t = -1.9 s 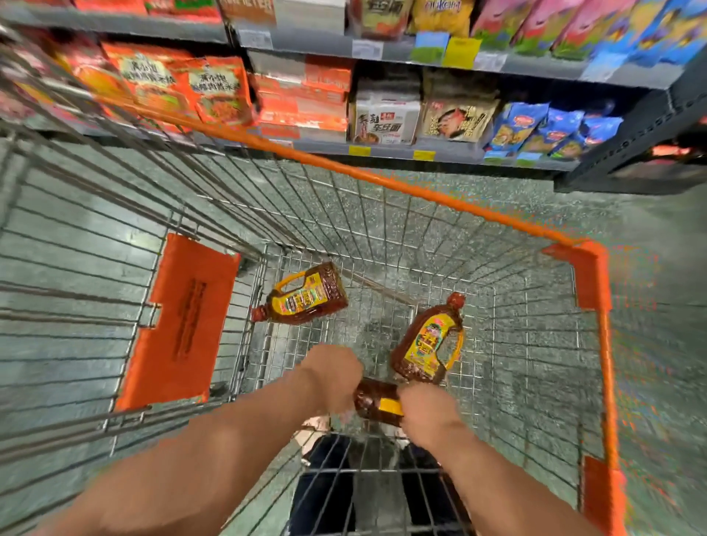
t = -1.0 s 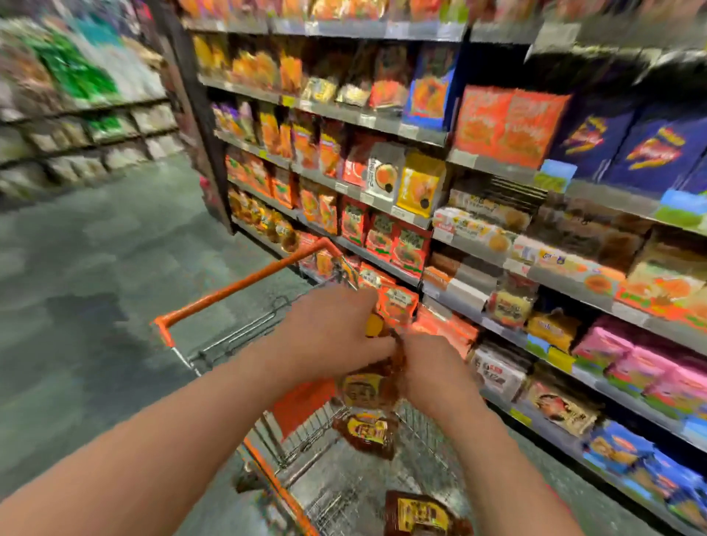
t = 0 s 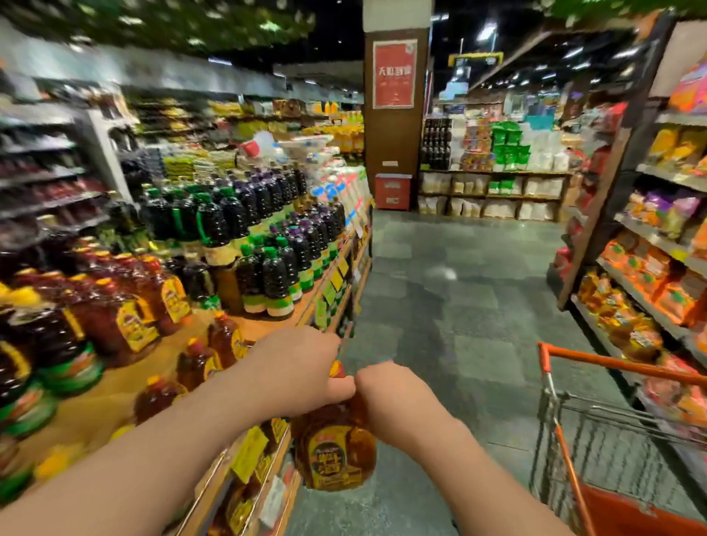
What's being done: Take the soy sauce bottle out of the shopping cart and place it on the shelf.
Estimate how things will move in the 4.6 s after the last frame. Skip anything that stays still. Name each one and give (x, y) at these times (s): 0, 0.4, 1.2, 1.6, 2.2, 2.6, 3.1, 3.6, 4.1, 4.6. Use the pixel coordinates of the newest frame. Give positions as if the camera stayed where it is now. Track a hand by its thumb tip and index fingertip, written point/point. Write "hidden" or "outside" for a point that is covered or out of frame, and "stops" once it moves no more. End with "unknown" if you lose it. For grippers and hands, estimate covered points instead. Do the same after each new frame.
amber bottle with yellow label: (334, 437) (249, 451) (207, 427) (193, 440) (203, 444) (194, 446) (194, 446) hidden hidden hidden
left hand: (348, 377)/(313, 363) (248, 380)/(219, 374) (200, 367)/(172, 377) (180, 385)/(157, 395) (187, 383)/(165, 396) (194, 345)/(171, 352) (287, 324)/(270, 319) (488, 402)/(477, 381) outside outside
right hand: (355, 397)/(359, 401) (265, 399)/(268, 397) (208, 374)/(212, 376) (194, 385)/(197, 388) (198, 388)/(200, 390) (194, 354)/(196, 352) (289, 330)/(298, 326) (500, 394)/(514, 394) outside outside

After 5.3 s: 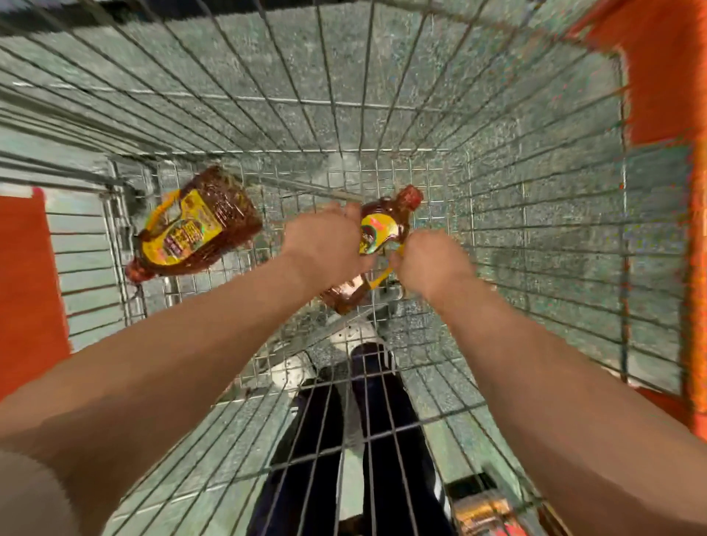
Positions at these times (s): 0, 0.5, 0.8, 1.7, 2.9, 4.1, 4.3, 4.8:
amber bottle with yellow label: (370, 249) (365, 265) (358, 259) hidden hidden hidden hidden outside
left hand: (379, 249)/(348, 201) (384, 262)/(349, 208) (375, 264)/(320, 211) unknown
right hand: (393, 250)/(412, 263) (390, 256)/(397, 261) (393, 252)/(397, 258) unknown

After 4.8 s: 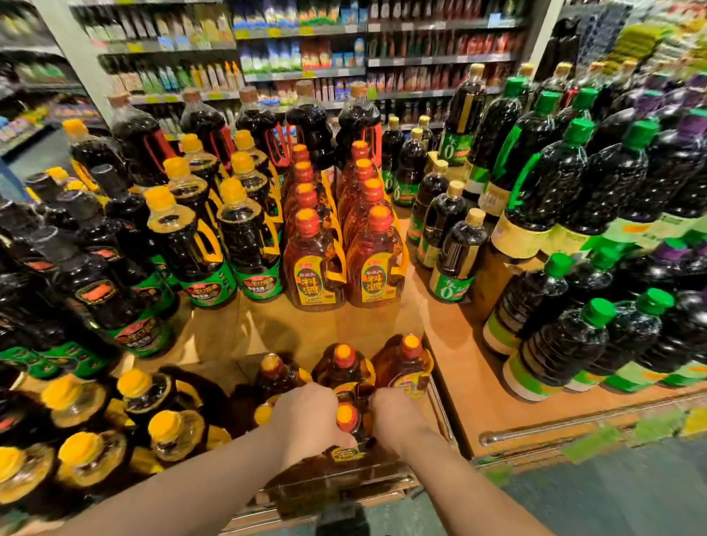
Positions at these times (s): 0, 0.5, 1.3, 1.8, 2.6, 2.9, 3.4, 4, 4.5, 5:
left hand: (356, 437)/(322, 425) (377, 408)/(353, 374) outside unknown
right hand: (384, 415)/(378, 414) (387, 388)/(386, 396) outside unknown

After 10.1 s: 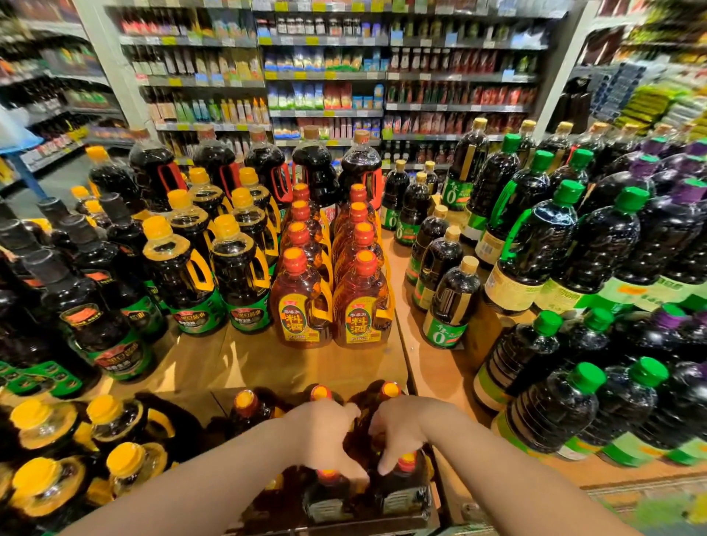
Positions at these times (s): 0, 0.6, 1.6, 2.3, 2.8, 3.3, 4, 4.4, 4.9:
amber bottle with yellow label: (265, 495) (265, 495) (247, 481) (268, 494) (261, 503) stops
dark soy sauce jug with yellow cap: (138, 473) (138, 473) (138, 473) (138, 473) (138, 473) (134, 506) (159, 507) (164, 490) (164, 490)
dark soy sauce jug with yellow cap: (53, 492) (53, 492) (53, 492) (53, 492) (53, 492) (56, 523) (61, 523) (77, 512) (80, 510)
dark soy sauce jug with yellow cap: (124, 425) (124, 425) (124, 425) (124, 425) (124, 425) (124, 425) (124, 425) (124, 425) (127, 440)
left hand: (361, 455)/(356, 395) (333, 415)/(338, 388) (270, 460)/(249, 433) (255, 484)/(269, 447) (203, 479)/(210, 420) (72, 500)/(95, 437) (82, 485)/(106, 438) (89, 480)/(105, 435) (84, 481)/(71, 467)
right hand: (382, 449)/(378, 419) (386, 407)/(386, 391) (330, 385)/(335, 374) (261, 434)/(239, 417) (243, 445)/(236, 416) (95, 503)/(119, 453) (147, 506)/(164, 455) (106, 457)/(148, 424) (94, 437)/(124, 408)

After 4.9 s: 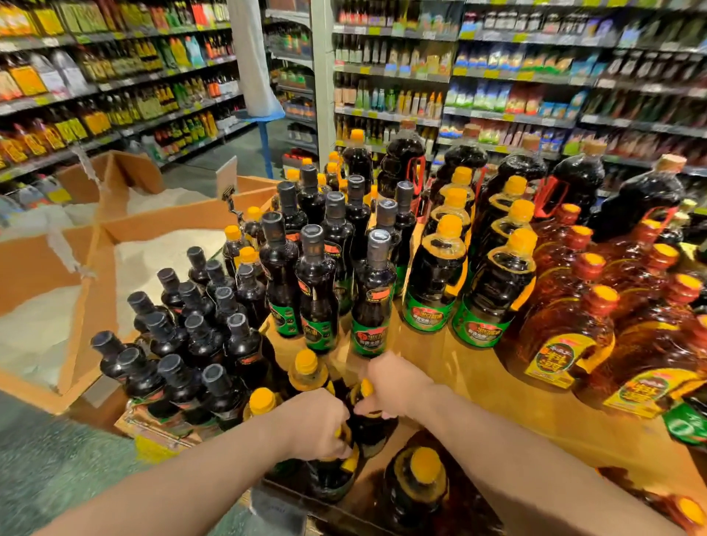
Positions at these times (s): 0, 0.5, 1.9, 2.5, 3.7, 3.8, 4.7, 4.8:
dark soy sauce jug with yellow cap: (334, 466) (344, 469) (348, 445) (348, 445) (348, 445) (348, 445) hidden hidden
dark soy sauce jug with yellow cap: (265, 418) (265, 418) (276, 442) (298, 433) hidden hidden hidden hidden
dark soy sauce jug with yellow cap: (370, 418) (388, 426) hidden hidden (396, 415) stops
dark soy sauce jug with yellow cap: (309, 376) (309, 376) (313, 391) (332, 392) (346, 388) stops
soy sauce jug with yellow cap and green label: (435, 276) (435, 276) (435, 276) (435, 276) (436, 283) (435, 292) (425, 334) (425, 333)
soy sauce jug with yellow cap and green label: (496, 291) (496, 291) (496, 291) (496, 291) (492, 299) (492, 308) (488, 355) (488, 355)
left hand: (350, 446)/(331, 424) (368, 465)/(366, 413) (278, 438)/(297, 395) (308, 442)/(306, 398) (475, 253)/(438, 248) (475, 261)/(438, 255) (471, 304)/(432, 292) (470, 303)/(439, 292)
right hand: (355, 407)/(371, 386) (377, 418)/(392, 387) (301, 382)/(314, 354) (324, 376)/(330, 350) (484, 253)/(510, 263) (483, 258)/(515, 268) (479, 296)/(511, 311) (478, 295)/(505, 308)

